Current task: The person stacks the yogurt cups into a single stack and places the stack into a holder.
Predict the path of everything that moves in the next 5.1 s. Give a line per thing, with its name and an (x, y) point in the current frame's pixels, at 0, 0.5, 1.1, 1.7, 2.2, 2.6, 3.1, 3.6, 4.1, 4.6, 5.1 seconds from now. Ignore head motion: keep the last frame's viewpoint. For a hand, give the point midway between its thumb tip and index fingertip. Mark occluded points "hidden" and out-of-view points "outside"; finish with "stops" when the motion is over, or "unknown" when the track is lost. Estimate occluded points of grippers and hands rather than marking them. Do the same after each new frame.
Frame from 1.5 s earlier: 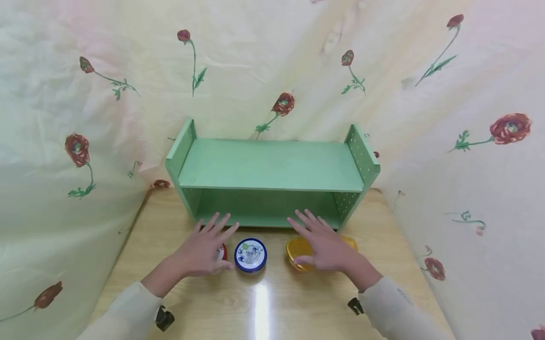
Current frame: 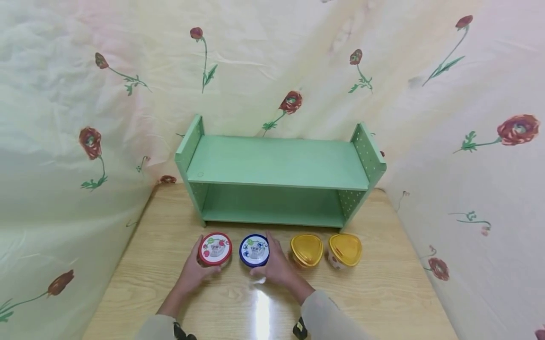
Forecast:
yogurt cup with round red lid: (215, 250) (215, 248) (215, 248) (214, 248) (212, 249) (208, 252) (208, 258) (207, 260) (206, 262) (207, 262) (212, 260)
yogurt cup with round blue lid: (255, 251) (255, 250) (255, 250) (249, 241) (241, 236) (229, 235) (216, 234) (212, 236) stops
right hand: (268, 251) (267, 251) (266, 250) (261, 241) (250, 236) (239, 234) (224, 232) (219, 236) (220, 237) (223, 235) (234, 240)

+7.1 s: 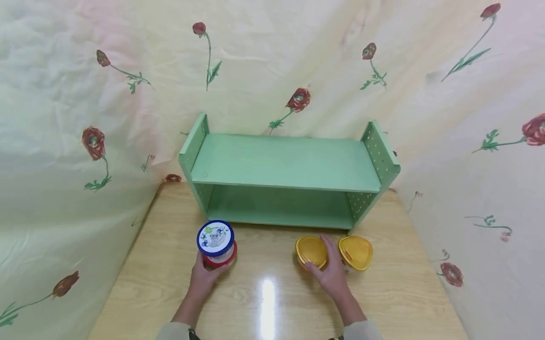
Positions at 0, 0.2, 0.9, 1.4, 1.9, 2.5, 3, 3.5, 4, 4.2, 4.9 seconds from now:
yogurt cup with triangular yellow lid: (312, 252) (312, 253) (311, 253) (308, 252) (299, 245) (275, 231) (247, 216) (229, 215) (214, 217) (211, 219) (210, 221)
right hand: (322, 248) (323, 251) (322, 252) (318, 251) (308, 245) (282, 229) (254, 216) (235, 214) (220, 214) (217, 217) (216, 218)

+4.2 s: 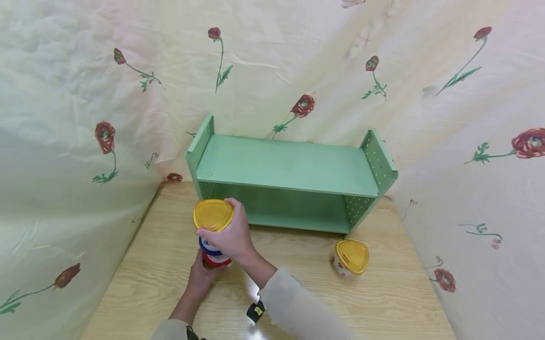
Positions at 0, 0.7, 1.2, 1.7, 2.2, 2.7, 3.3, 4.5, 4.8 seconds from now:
yogurt cup with triangular yellow lid: (351, 258) (351, 258) (351, 258) (351, 258) (351, 258) (351, 258) (353, 257) (344, 256) (336, 250)
right hand: (221, 214) (220, 215) (238, 214) (301, 231) (363, 247) (365, 251) (365, 257) (355, 254) (346, 249)

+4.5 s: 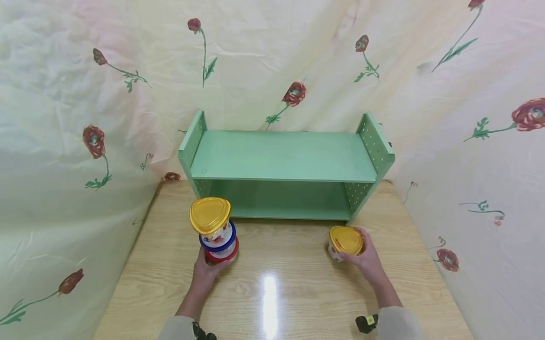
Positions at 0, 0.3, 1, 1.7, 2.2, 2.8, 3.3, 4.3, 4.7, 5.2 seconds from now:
yogurt cup with triangular yellow lid: (345, 243) (336, 238) (321, 234) (310, 223) (300, 214) (275, 200) (248, 186) (203, 187) (201, 189) (202, 194)
right hand: (356, 240) (347, 236) (330, 230) (319, 220) (307, 212) (281, 196) (252, 183) (206, 183) (206, 184) (228, 179)

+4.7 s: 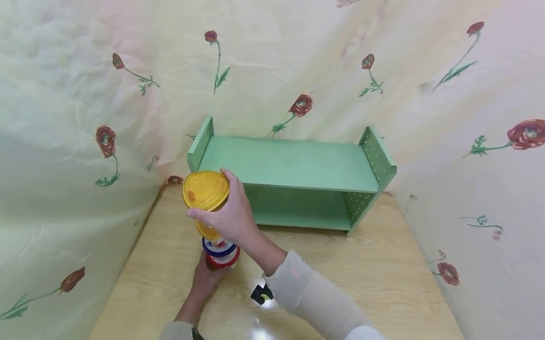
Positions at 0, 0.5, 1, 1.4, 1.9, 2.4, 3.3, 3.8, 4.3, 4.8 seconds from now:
yogurt cup with round red lid: (222, 263) (222, 265) (222, 264) (221, 264) (224, 262) (234, 260) (252, 251) (260, 249) (271, 249) (274, 246)
yogurt cup with round blue lid: (221, 253) (221, 253) (221, 253) (221, 253) (223, 250) (232, 248) (253, 239) (261, 235) (273, 232) (275, 229)
yogurt cup with triangular yellow lid: (211, 234) (211, 234) (211, 234) (211, 234) (229, 226) (242, 224) (271, 215) (281, 210) (301, 206) (305, 205)
yogurt cup with triangular yellow lid: (205, 193) (205, 198) (205, 198) (205, 198) (207, 196) (220, 195) (253, 181) (264, 170) (280, 157) (280, 148)
left hand: (229, 254) (228, 254) (229, 256) (229, 254) (233, 252) (242, 252) (261, 242) (269, 240) (281, 237) (282, 235)
right hand: (214, 187) (237, 183) (387, 189) (387, 179) (383, 182) stops

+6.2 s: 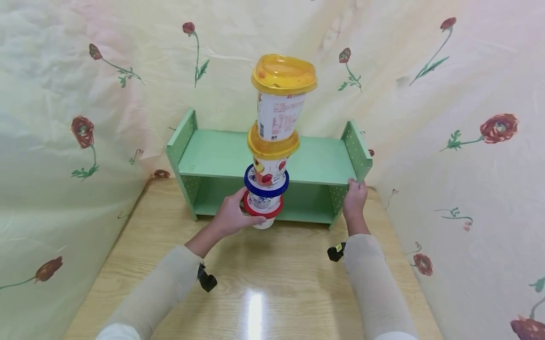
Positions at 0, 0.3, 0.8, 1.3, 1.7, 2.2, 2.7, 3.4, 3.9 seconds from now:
yogurt cup with round red lid: (264, 215) (266, 213) (267, 203) (268, 193) (266, 185) (267, 177) (271, 167) (274, 157) (274, 155)
yogurt cup with round blue lid: (266, 195) (267, 190) (268, 178) (270, 166) (268, 156) (268, 148) (272, 139) (276, 128) (276, 126)
yogurt cup with triangular yellow lid: (272, 161) (272, 154) (274, 138) (276, 122) (272, 110) (273, 104) (277, 97) (282, 89) (282, 88)
yogurt cup with triangular yellow lid: (282, 94) (281, 87) (284, 66) (288, 42) (280, 30) (281, 26) (284, 22) (290, 19) (290, 19)

